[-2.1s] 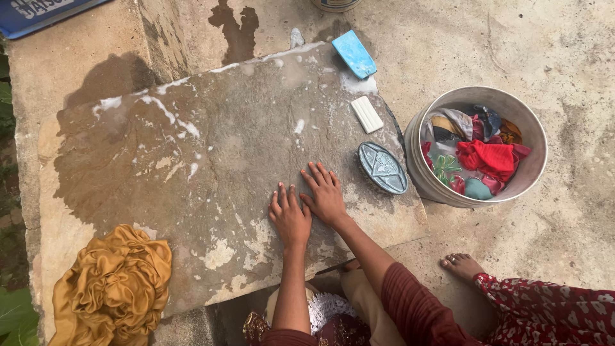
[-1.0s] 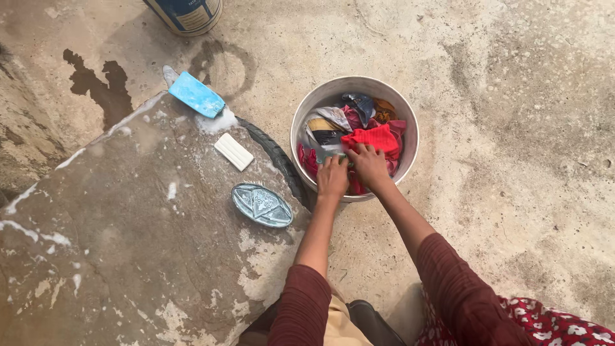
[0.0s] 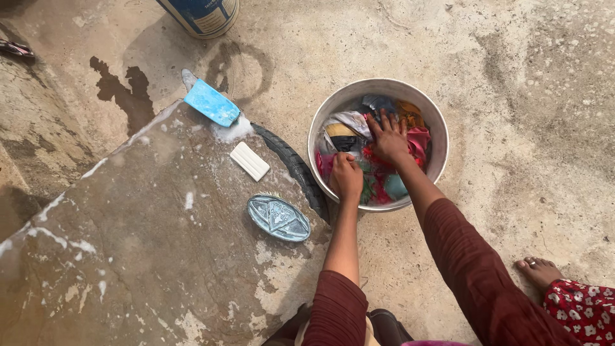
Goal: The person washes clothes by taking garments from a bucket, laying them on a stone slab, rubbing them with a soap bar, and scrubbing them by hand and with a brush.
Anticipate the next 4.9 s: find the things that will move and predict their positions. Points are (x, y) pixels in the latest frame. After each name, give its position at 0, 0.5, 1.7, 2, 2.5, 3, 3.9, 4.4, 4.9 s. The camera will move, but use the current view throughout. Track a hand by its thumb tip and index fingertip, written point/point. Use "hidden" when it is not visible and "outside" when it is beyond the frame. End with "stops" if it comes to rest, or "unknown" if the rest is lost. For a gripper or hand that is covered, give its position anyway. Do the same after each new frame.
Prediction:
blue denim shorts: (379, 108) (371, 126) (367, 174) (364, 169) (379, 156) (356, 163) (243, 219) (180, 276) (148, 288)
left hand: (352, 161)/(349, 158) (360, 164)/(355, 152) (367, 137)/(355, 129) (355, 129)/(347, 134) (359, 128)/(356, 135) (357, 137)/(372, 143) (179, 177)/(171, 172) (156, 233)/(168, 224) (123, 225)/(81, 221)
right hand: (371, 144)/(366, 112) (375, 152)/(393, 154) (380, 129)/(369, 130) (370, 130)/(363, 132) (381, 129)/(377, 129) (345, 164)/(353, 146) (286, 153)/(298, 138) (230, 176)/(222, 173) (222, 219)/(218, 187)

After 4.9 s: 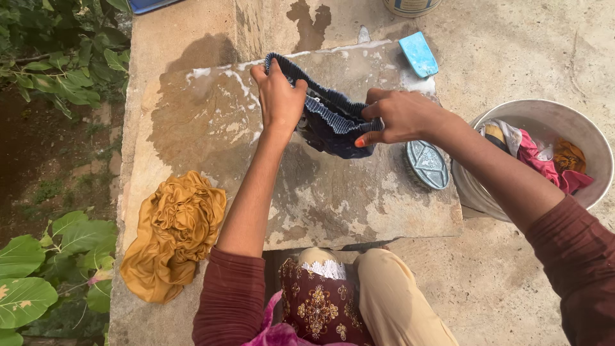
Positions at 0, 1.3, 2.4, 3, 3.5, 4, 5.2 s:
blue denim shorts: (329, 120) (342, 148) (341, 154) (341, 153) (343, 157) (349, 160) (360, 160)
white soap bar: (415, 102) (415, 102) (415, 102) (415, 102) (415, 102) (415, 100) (299, 168)
left hand: (298, 83)/(272, 63) (298, 103)/(287, 83) (384, 180)/(381, 171) (377, 197)/(376, 194) (373, 201)/(366, 193) (361, 206)/(343, 189) (342, 220)/(331, 207)
right hand: (369, 123)/(375, 101) (385, 100)/(398, 72) (405, 175)/(408, 173) (406, 173)/(401, 169) (405, 199)/(399, 192) (406, 118)/(418, 94) (322, 199)/(302, 190)

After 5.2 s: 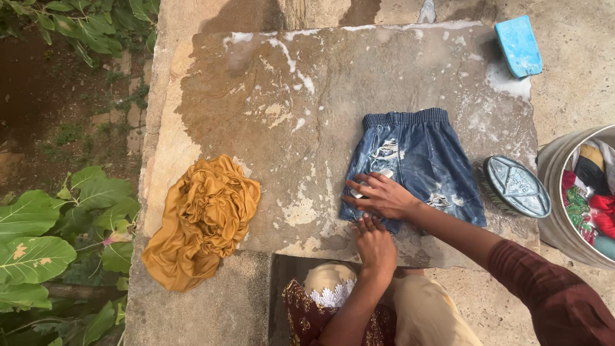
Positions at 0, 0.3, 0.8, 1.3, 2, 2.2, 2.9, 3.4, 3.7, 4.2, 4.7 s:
blue denim shorts: (413, 168) (408, 169) (409, 168) (409, 166) (412, 168) (407, 169) (411, 173) (410, 171) (410, 173) (408, 133) (399, 156)
white soap bar: (361, 189) (359, 141) (385, 169) (375, 182) (362, 174) (428, 117) (360, 187) (458, 116) (457, 141) (454, 190) (391, 172)
left hand: (382, 233)/(371, 216) (380, 232)/(368, 217) (382, 231)/(369, 218) (350, 206)/(344, 198) (349, 221)/(339, 209) (352, 225)/(345, 213) (358, 224)/(345, 219) (366, 187)/(346, 173) (376, 134)/(360, 125) (342, 165)/(359, 152) (388, 229)/(394, 203)
right hand: (365, 209)/(345, 197) (348, 152)/(344, 130) (380, 182)/(373, 162) (363, 195)/(354, 178) (359, 188)/(344, 176) (407, 133)/(411, 112) (361, 197)/(345, 185) (443, 121)/(469, 103) (436, 116)/(435, 115) (436, 194)/(440, 187) (377, 185)/(368, 170)

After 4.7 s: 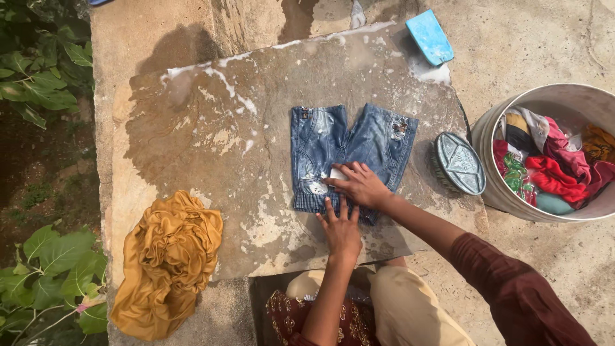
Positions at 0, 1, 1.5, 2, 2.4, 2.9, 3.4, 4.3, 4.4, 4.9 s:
blue denim shorts: (351, 159) (357, 166) (354, 167) (344, 169) (346, 166) (344, 164) (351, 165) stops
white soap bar: (339, 177) (306, 162) (308, 114) (250, 181) stops
oval scrub brush: (459, 163) (459, 163) (459, 163) (459, 163) (442, 155) (370, 140) (340, 178) (313, 176) (313, 191) (297, 186)
left hand: (356, 230)/(357, 205) (346, 221)/(337, 182) (334, 216)/(327, 201) (335, 216)/(317, 199) (356, 233)/(358, 197) (358, 246)/(362, 209) (345, 234)/(338, 207) (347, 240)/(343, 206) (354, 241)/(342, 215) (355, 239)/(343, 215)
right hand: (335, 191)/(323, 179) (309, 175)/(291, 165) (304, 129)/(304, 113) (381, 85)/(399, 56) (421, 165)/(449, 128) (356, 151)/(348, 127) (331, 190)/(318, 168) (317, 201)/(292, 182) (319, 219)/(292, 200) (301, 213)/(275, 196)

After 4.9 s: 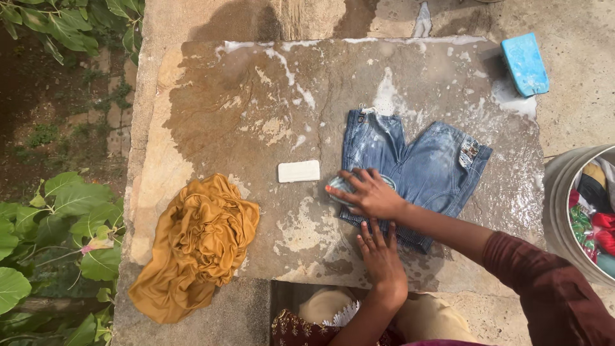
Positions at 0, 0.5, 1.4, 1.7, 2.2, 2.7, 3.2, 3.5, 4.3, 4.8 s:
blue denim shorts: (408, 178) (411, 181) (406, 166) (411, 174) (409, 173) (484, 203) (393, 185) (398, 188) (396, 191) (397, 194)
oval scrub brush: (360, 188) (406, 165) (447, 208) (545, 130) (537, 178) outside (412, 240) (468, 177) (415, 158) (392, 137)
left hand: (396, 252)/(387, 224) (389, 253)/(391, 220) (386, 248)/(384, 227) (395, 244)/(392, 217) (421, 227)/(418, 212) (447, 231)/(437, 208) (400, 290)/(390, 253) (393, 284)/(390, 250) (371, 249)/(364, 230) (378, 256)/(367, 244)
right hand: (347, 214)/(326, 191) (387, 187)/(372, 159) (405, 225)/(401, 196) (508, 126)/(541, 104) (543, 150)/(531, 146) outside/(574, 69) (378, 235)/(379, 201) (430, 171)/(434, 143) (391, 163)/(380, 137) (369, 149)/(356, 122)

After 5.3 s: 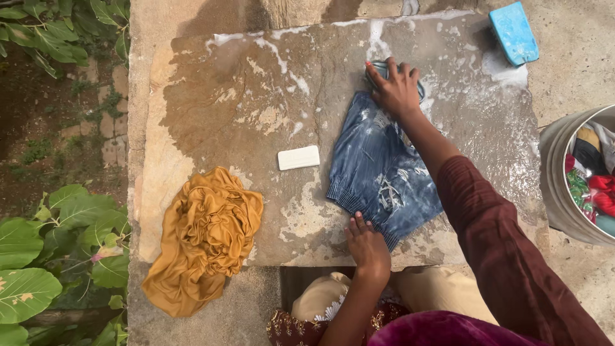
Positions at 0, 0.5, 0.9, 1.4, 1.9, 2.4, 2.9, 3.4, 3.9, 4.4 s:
blue denim shorts: (386, 171) (382, 171) (380, 170) (380, 173) (387, 172) (392, 166) (391, 167) (407, 193) (391, 183) (416, 175)
oval scrub brush: (395, 83) (435, 108) (442, 159) (448, 174) (459, 181) (538, 132) stops
left hand: (377, 240)/(369, 229) (370, 237)/(359, 220) (372, 240)/(365, 239) (365, 238)/(359, 237) (366, 235)/(359, 240) (334, 202)/(330, 175) (335, 196)/(325, 174) (417, 157)/(408, 168) (366, 152)/(374, 160) (400, 175)/(385, 162)
right hand: (373, 90)/(365, 63) (406, 121)/(400, 93) (414, 170)/(410, 144) (413, 187)/(407, 158) (422, 193)/(416, 165) (454, 154)/(487, 128) (416, 145)/(441, 113) (426, 139)/(420, 154) (377, 167)/(378, 166) (409, 182)/(426, 164)

